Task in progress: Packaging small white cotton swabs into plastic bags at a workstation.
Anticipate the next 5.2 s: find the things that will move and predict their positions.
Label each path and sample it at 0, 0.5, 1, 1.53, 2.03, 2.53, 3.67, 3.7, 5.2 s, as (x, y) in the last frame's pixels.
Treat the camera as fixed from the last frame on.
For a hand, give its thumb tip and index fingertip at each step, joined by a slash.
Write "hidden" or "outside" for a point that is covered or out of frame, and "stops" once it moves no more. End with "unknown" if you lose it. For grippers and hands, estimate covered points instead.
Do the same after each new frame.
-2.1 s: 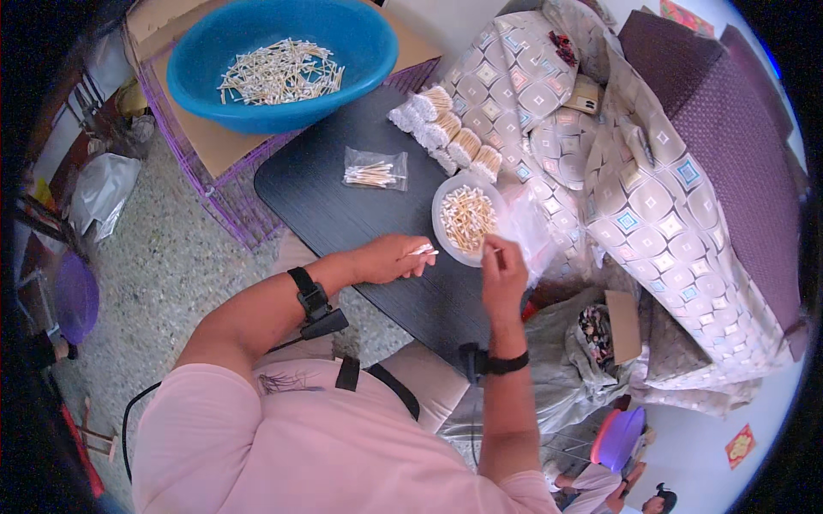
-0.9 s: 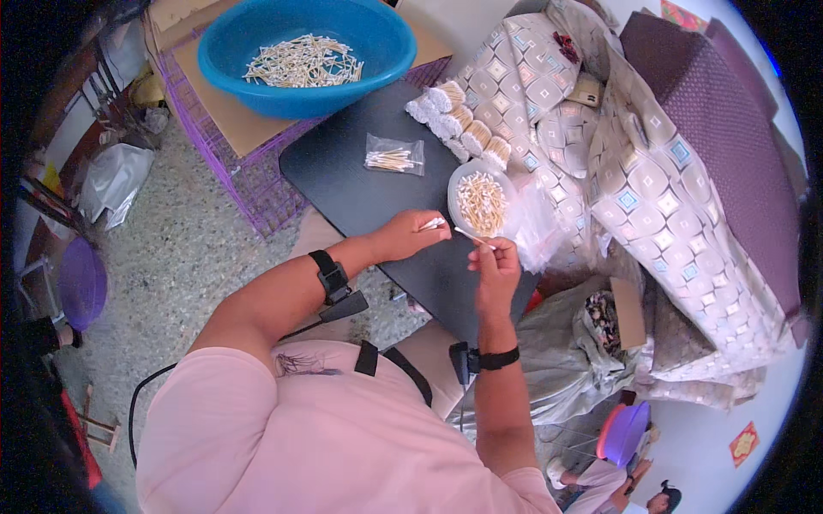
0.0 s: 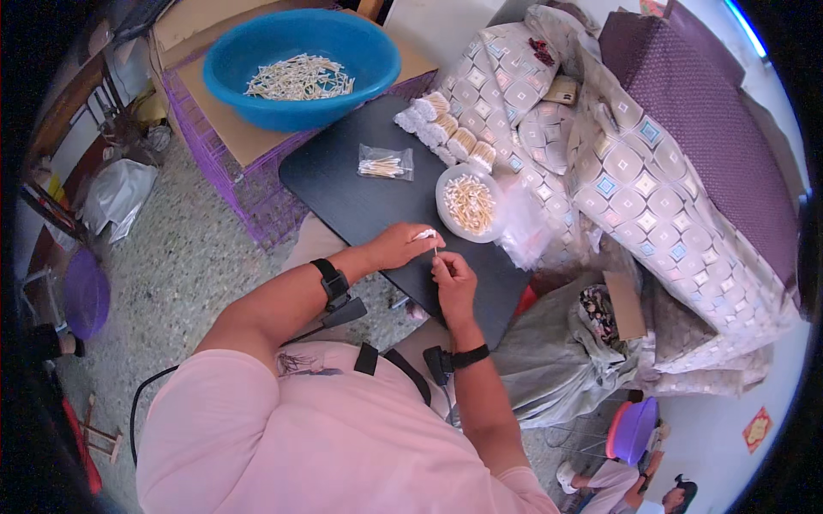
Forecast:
small bunch of cotton swabs: (423, 235) (427, 226) (424, 239) (419, 249) (420, 256) (406, 244) (406, 246) (406, 246) (417, 220)
small clear bag partly filled with swabs: (386, 163) (386, 163) (386, 163) (386, 163) (386, 163) (395, 165) (373, 208) (374, 209) (392, 224)
left hand: (435, 243)/(438, 245) (439, 230)/(438, 245) (437, 262)/(441, 255) (421, 277)/(426, 262) (412, 277)/(424, 260) (377, 176)/(385, 161) (382, 187)/(394, 189) (382, 187)/(394, 189) (391, 208)/(394, 206)
right hand: (436, 260)/(436, 258) (454, 245)/(459, 227) (423, 265)/(429, 229) (413, 255)/(418, 243) (408, 259)/(410, 254) (420, 248)/(420, 246) (418, 250)/(419, 249) (418, 251)/(419, 249) (432, 225)/(431, 222)

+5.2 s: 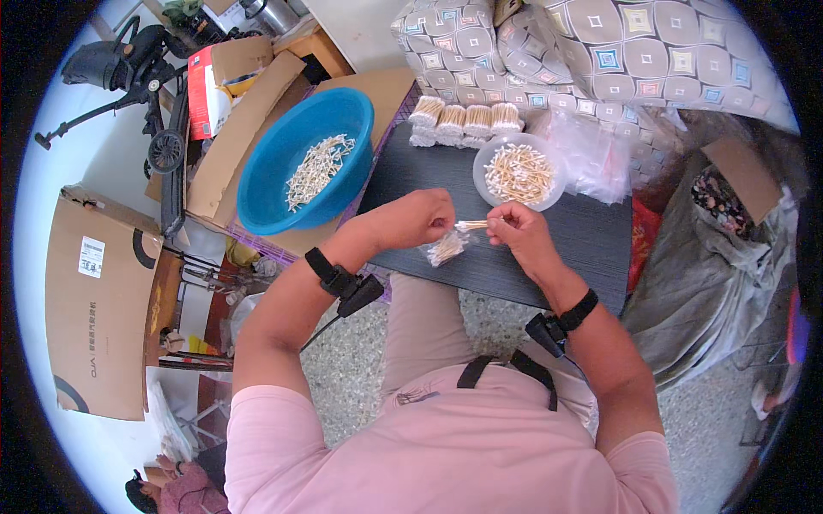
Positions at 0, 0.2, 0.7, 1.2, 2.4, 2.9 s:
small clear bag partly filled with swabs: (446, 247) (449, 245) (452, 251) (453, 249) (445, 206) (437, 177)
left hand: (441, 231)/(443, 227) (441, 231)/(443, 227) (446, 235)/(446, 230) (453, 234)/(453, 228) (434, 191)/(433, 186) (442, 162)/(439, 163)
right hand: (491, 222)/(490, 219) (491, 223)/(489, 221) (481, 239)/(479, 231) (477, 241)/(474, 222) (480, 232)/(475, 184) (573, 246)/(572, 226)

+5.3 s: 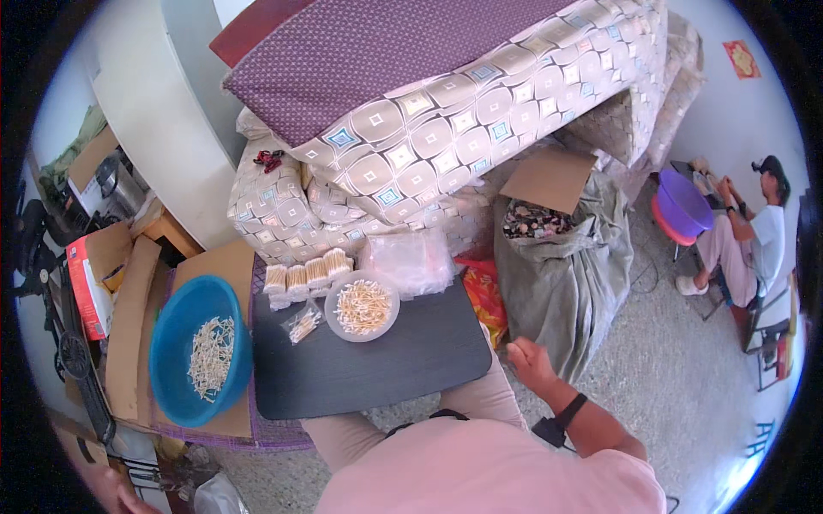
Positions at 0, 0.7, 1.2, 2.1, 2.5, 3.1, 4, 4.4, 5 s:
white tissue: hidden hidden hidden (476, 288) (624, 418) (553, 476) (321, 489) hidden hidden
left hand: (116, 474)/(105, 459) (343, 446)/(336, 434) (347, 437)/(336, 433) (353, 437)/(345, 426) (356, 437)/(350, 428) (349, 439)/(345, 431) (310, 369)/(308, 366) stops
right hand: (509, 347)/(513, 356) (474, 225)/(472, 212) (489, 176)/(489, 168) (382, 273)/(371, 259) outside/(712, 494) outside outside outside/(199, 502) unknown

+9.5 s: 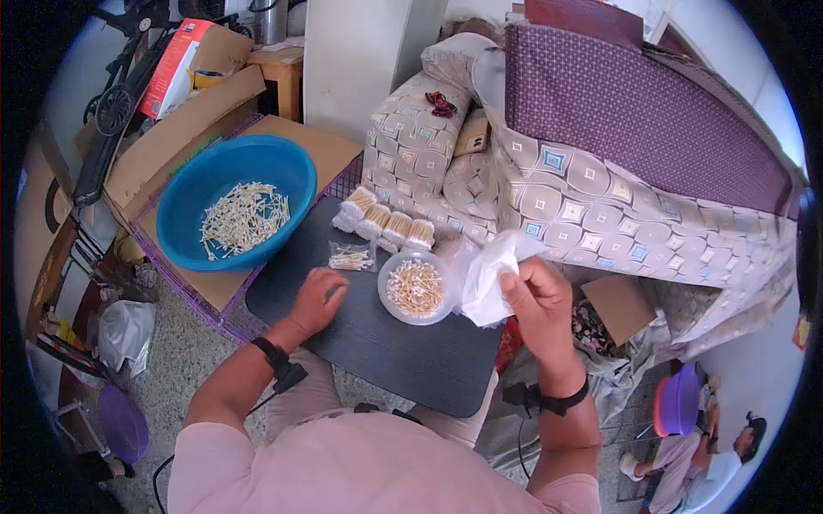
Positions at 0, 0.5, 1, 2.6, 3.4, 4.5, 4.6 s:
white tissue: (490, 279) (458, 311) (536, 433) (545, 452) hidden hidden hidden
left hand: (344, 292)/(345, 283) (448, 310)/(456, 295) (442, 331)/(451, 321) (353, 299)/(355, 296) (347, 296)/(350, 294) stops
right hand: (504, 279)/(513, 293) (471, 311)/(474, 299) (557, 449)/(561, 410) outside outside outside outside

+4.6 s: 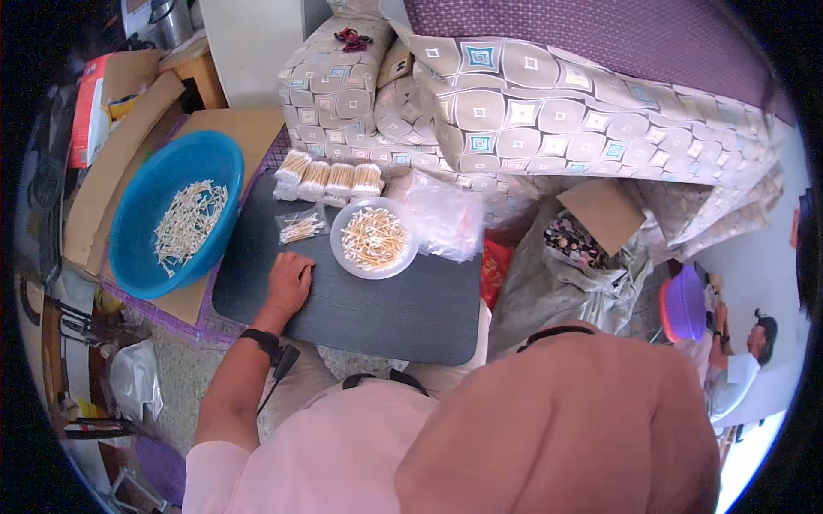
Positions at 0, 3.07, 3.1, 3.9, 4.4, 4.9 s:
white tissue: hidden (584, 394) (581, 397) (486, 308) (462, 286) (515, 196)
right hand: outside (676, 456)/(670, 447) (669, 461)/(663, 453) unknown

